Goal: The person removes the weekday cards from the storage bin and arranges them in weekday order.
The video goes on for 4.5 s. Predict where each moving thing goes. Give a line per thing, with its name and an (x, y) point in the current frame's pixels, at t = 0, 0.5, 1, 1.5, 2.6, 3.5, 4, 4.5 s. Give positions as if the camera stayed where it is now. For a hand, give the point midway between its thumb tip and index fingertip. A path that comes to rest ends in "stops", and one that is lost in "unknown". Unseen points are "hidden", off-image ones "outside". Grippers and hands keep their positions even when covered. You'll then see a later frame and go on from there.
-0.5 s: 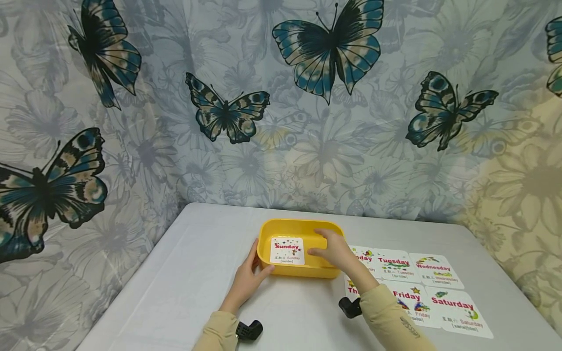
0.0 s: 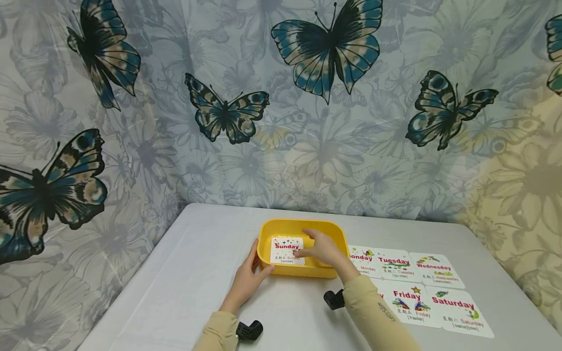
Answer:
white Sunday flashcard: (287, 252) (287, 252) (287, 252) (288, 251) (287, 252) (288, 247) (287, 244) (292, 239)
right hand: (305, 243) (302, 245) (302, 245) (302, 247) (302, 251) (303, 244) (304, 235) (310, 230)

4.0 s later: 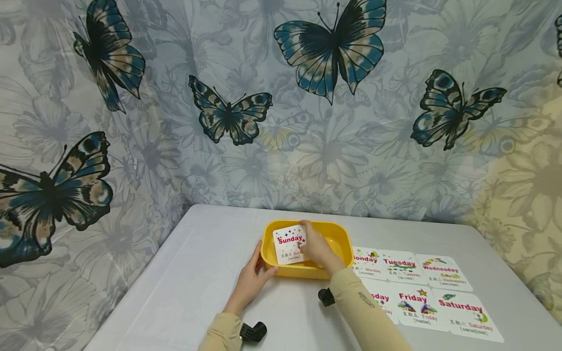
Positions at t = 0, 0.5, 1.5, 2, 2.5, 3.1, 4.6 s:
white Sunday flashcard: (291, 245) (296, 240) (335, 296) (357, 329) (374, 344) (379, 347) hidden
right hand: (308, 236) (313, 232) (356, 283) (379, 318) (396, 336) (400, 343) unknown

